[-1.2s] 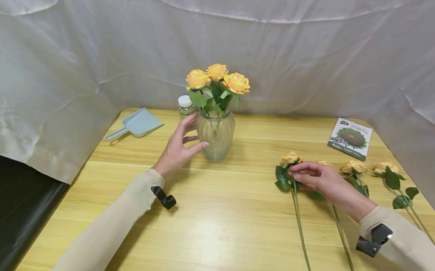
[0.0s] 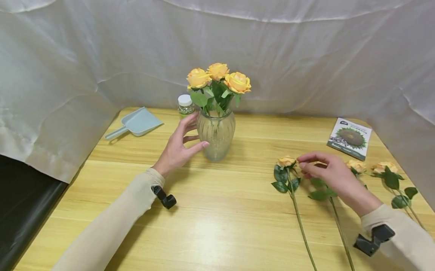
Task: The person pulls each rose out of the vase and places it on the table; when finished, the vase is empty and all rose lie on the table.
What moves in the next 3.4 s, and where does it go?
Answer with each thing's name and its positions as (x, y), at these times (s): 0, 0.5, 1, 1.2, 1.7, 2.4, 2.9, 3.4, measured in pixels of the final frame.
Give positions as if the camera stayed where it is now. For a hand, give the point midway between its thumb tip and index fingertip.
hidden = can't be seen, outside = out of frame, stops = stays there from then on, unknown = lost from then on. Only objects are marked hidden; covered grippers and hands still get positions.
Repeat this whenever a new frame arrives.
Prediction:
yellow rose: (228, 99) (228, 99) (228, 99) (228, 99) (228, 99) (228, 99) (233, 89) (260, 68)
right hand: (299, 161) (303, 128) (275, 113) (262, 110) (234, 112) (229, 107) (236, 97) (264, 68)

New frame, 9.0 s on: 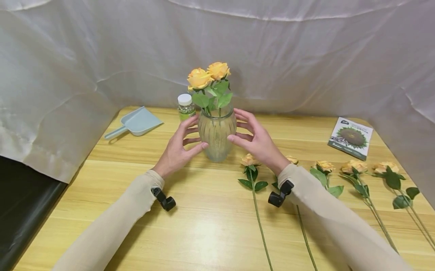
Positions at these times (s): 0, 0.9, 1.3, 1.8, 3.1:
yellow rose: (203, 99) (204, 99) (207, 98) (200, 88) (80, 37)
left hand: (204, 130) (201, 109) (210, 104) (203, 93) (70, 23)

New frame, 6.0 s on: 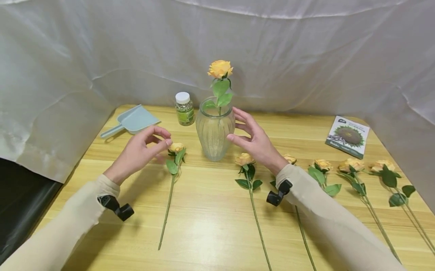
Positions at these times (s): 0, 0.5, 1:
left hand: (173, 140) (192, 108) (214, 96)

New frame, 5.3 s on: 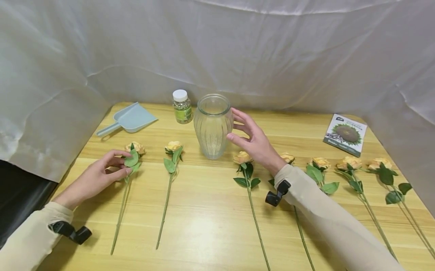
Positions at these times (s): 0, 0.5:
left hand: (133, 163) (123, 148)

